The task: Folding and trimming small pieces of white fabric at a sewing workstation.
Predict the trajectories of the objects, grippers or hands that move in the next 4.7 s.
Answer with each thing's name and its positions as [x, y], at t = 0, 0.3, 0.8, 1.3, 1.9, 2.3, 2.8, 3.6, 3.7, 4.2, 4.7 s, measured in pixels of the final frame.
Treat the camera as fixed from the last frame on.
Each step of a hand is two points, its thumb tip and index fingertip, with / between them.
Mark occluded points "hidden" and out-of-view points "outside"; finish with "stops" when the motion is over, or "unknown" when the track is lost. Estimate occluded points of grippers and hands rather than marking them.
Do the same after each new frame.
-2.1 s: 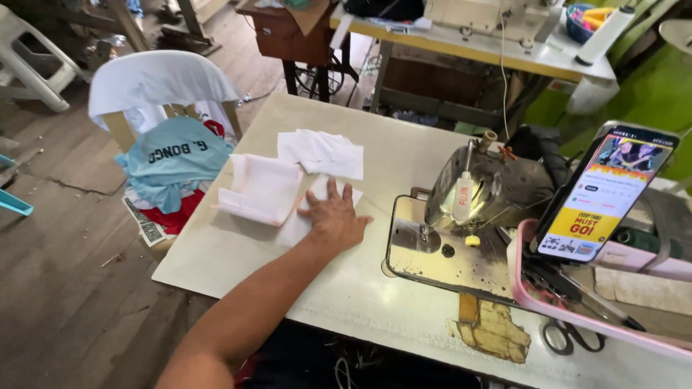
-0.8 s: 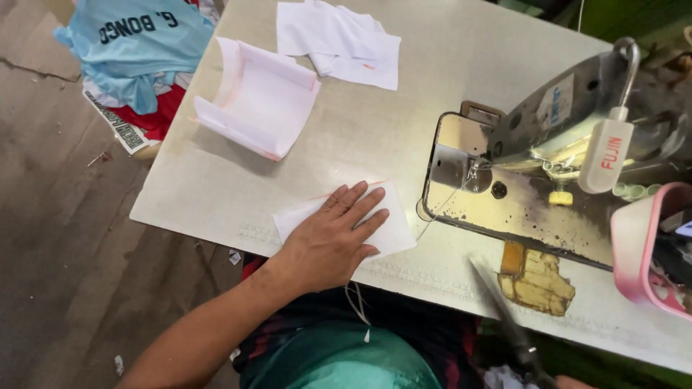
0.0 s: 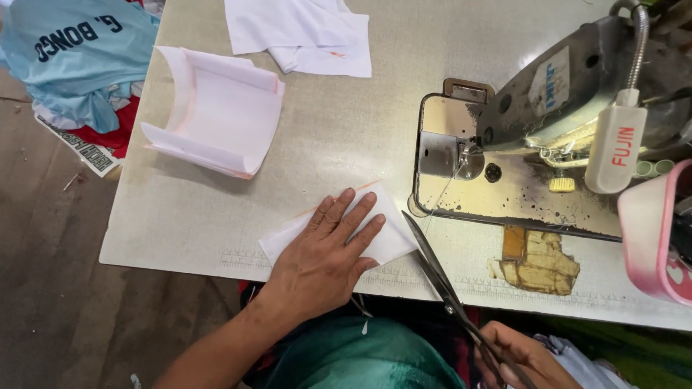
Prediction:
white fabric piece with orange-marked edge: [342, 229] [342, 227] [342, 225] [341, 225] [339, 227] [339, 227] [337, 229] [328, 260] [329, 271] [336, 253] [350, 243]
large black scissors: [452, 305] [449, 301] [446, 300] [444, 295] [434, 277] [431, 276] [425, 269] [447, 292] [449, 295] [477, 330] [538, 340]
left hand: [375, 260]/[380, 219] [376, 259]/[381, 218] [376, 259]/[380, 218] [376, 261]/[383, 218] [374, 262]/[380, 219] [375, 264]/[380, 220] [373, 265]/[378, 221] [331, 282]/[348, 266] [342, 273]/[341, 245] [334, 230]/[331, 206] [348, 235]/[331, 181]
right hand: [495, 358]/[481, 361] [470, 352]/[475, 358] [471, 365]/[473, 359] [464, 352]/[479, 358] [452, 335]/[460, 336] [451, 334]/[461, 338] [441, 323]/[454, 328] unknown

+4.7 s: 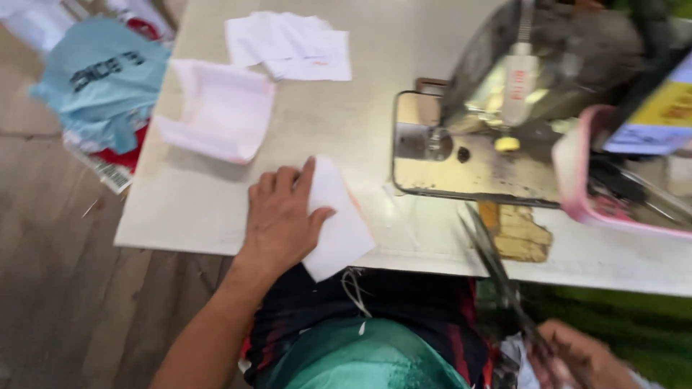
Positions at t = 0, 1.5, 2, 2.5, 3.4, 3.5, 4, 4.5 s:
white fabric piece with orange-marked edge: [333, 219] outside hidden hidden hidden hidden hidden hidden
large black scissors: [515, 305] [657, 271] stops
left hand: [331, 213]/[313, 164] [425, 288]/[436, 278] [447, 252]/[464, 198] [397, 325]/[411, 272] [321, 65]/[318, 48] [317, 57]/[319, 50] [339, 75]/[332, 57] [309, 27]/[315, 20]
right hand: [546, 345]/[530, 353] outside unknown

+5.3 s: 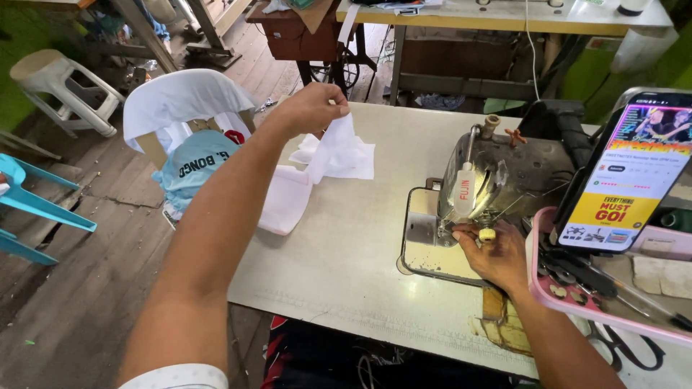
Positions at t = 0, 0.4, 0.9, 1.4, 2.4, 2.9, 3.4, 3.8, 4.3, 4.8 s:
soft white fabric rectangle: [334, 146] [377, 199] [385, 228] [391, 189] [381, 293] [398, 262] [410, 273] [410, 275] [410, 286] [409, 276]
left hand: [345, 107]/[345, 112] [383, 152]/[386, 154] [374, 185]/[373, 187] [393, 183]/[396, 183] [383, 268]/[383, 245] [410, 242]/[419, 225] [411, 284]/[423, 257] [425, 291]/[425, 255] [429, 258]/[444, 236] [428, 256]/[431, 237]
right hand: [456, 236]/[457, 235] [455, 235]/[459, 234] [459, 235]/[460, 229] [465, 241]/[468, 235] [454, 231]/[462, 230] [459, 233]/[464, 228] [456, 235]/[459, 225] [459, 236]/[463, 234] [450, 247]/[455, 249] [480, 228]/[493, 222]

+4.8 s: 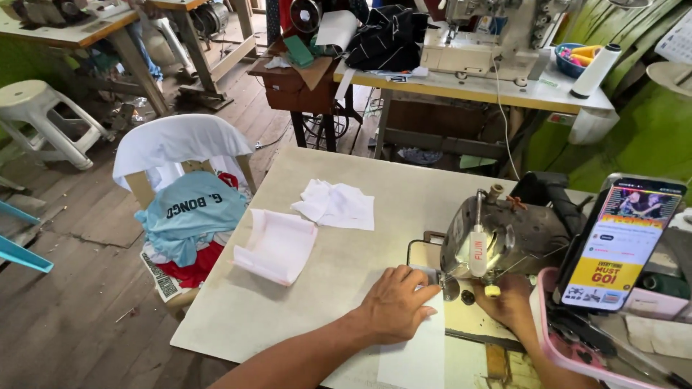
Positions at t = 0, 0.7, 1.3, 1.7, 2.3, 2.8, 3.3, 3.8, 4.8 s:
stiff white interfacing piece: hidden [275, 251] [282, 245] [277, 249] [359, 378] [416, 345] [422, 332] [419, 333] [416, 335]
left hand: [432, 314]/[434, 294] [262, 259]/[271, 233] [260, 279]/[276, 268] [274, 247]/[270, 241] [344, 341]/[358, 341] [427, 307]/[430, 300] [435, 296]/[434, 287] [433, 297]/[432, 287] [438, 326]/[439, 303]
right hand: [474, 283]/[485, 277] [486, 347]/[482, 339] [481, 371]/[477, 367] [464, 375]/[461, 375] [415, 356]/[432, 334] outside/[430, 376] [460, 359]/[447, 351] [453, 367]/[442, 352] [445, 368]/[433, 357]

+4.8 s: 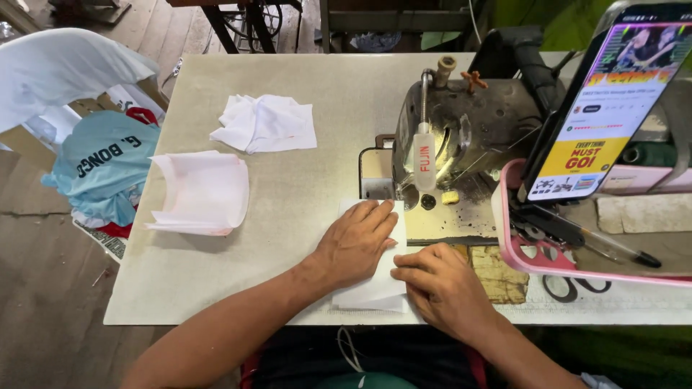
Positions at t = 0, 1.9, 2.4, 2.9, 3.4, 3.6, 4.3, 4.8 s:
stiff white interfacing piece: [373, 254] [375, 249] [374, 247] [375, 243] [377, 244] [384, 238] [381, 228] [380, 238]
left hand: [395, 240]/[394, 216] [384, 232]/[388, 217] [383, 228]/[387, 216] [357, 241]/[377, 222] [344, 257]/[383, 254] [364, 254]/[405, 247] [361, 257]/[385, 236] [367, 271]/[388, 251]
right hand: [406, 281]/[391, 274] [451, 167]/[437, 168] [426, 151]/[425, 145] [426, 247]/[423, 234] [412, 263]/[409, 255] [412, 268]/[404, 255] [393, 333]/[387, 279] [407, 332]/[404, 282]

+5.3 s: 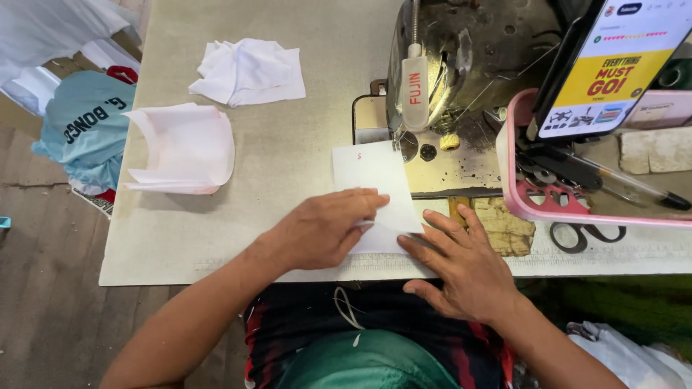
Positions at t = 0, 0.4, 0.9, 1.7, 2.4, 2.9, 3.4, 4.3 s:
stiff white interfacing piece: [374, 191] [374, 195] [372, 198] [368, 200] [363, 162] [361, 158] stops
left hand: [362, 225]/[380, 206] [366, 233]/[367, 229] [362, 241]/[366, 236] [387, 226]/[389, 187] [380, 185]/[386, 154] [378, 177]/[391, 145] [373, 195]/[393, 173] [374, 245]/[390, 196]
right hand: [402, 288]/[401, 241] [404, 284]/[407, 249] [408, 281]/[413, 256] [407, 290]/[403, 255] [399, 241]/[395, 212] [397, 214]/[389, 201] [402, 224]/[397, 207] [401, 223]/[396, 195]

